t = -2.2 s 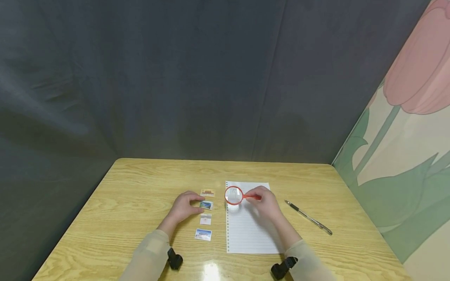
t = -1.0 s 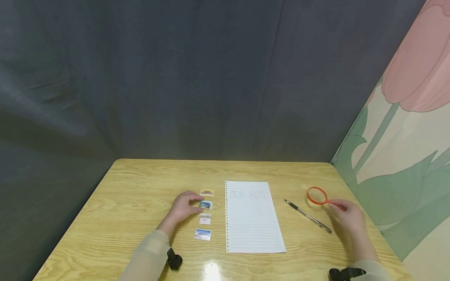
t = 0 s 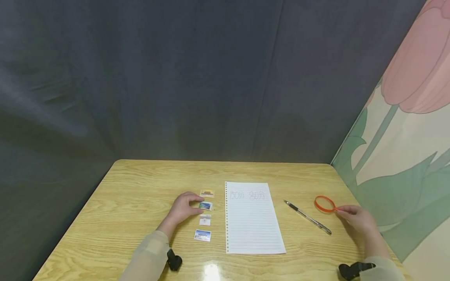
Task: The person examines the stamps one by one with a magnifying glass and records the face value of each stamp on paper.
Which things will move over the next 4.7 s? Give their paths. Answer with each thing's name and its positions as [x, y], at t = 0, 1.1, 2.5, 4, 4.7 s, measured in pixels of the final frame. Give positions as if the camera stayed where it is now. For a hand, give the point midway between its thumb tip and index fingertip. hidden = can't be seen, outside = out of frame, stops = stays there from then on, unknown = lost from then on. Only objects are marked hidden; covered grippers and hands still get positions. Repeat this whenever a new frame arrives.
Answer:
black and clear pen: [308, 217] [308, 217] [307, 217] [281, 213] [271, 198]
left hand: [209, 205] [209, 205] [209, 205] [242, 228] [240, 230]
right hand: [343, 210] [330, 204] [298, 208] [279, 197] [260, 196]

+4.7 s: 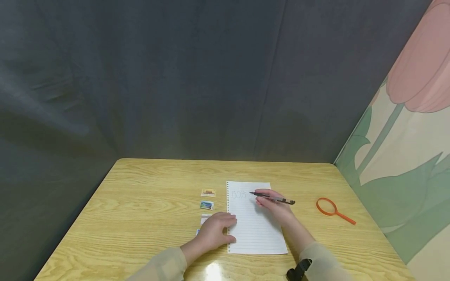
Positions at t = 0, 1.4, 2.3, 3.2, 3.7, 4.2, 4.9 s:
black and clear pen: [273, 197] [253, 198] [251, 201] [254, 201] [254, 201] [256, 197] [256, 201]
right hand: [262, 196] [244, 203] [244, 208] [245, 207] [246, 207] [247, 202] [248, 206]

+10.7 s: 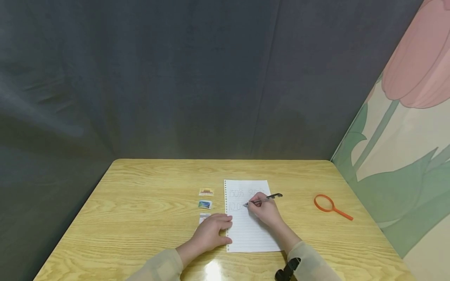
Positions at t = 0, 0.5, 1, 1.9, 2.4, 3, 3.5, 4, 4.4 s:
black and clear pen: [263, 200] [264, 203] [269, 203] [266, 211] [267, 215] [289, 217] [310, 216] [313, 219] [313, 220]
right hand: [255, 205] [256, 209] [261, 209] [261, 201] [264, 199] [284, 201] [303, 205] [306, 209] [306, 211]

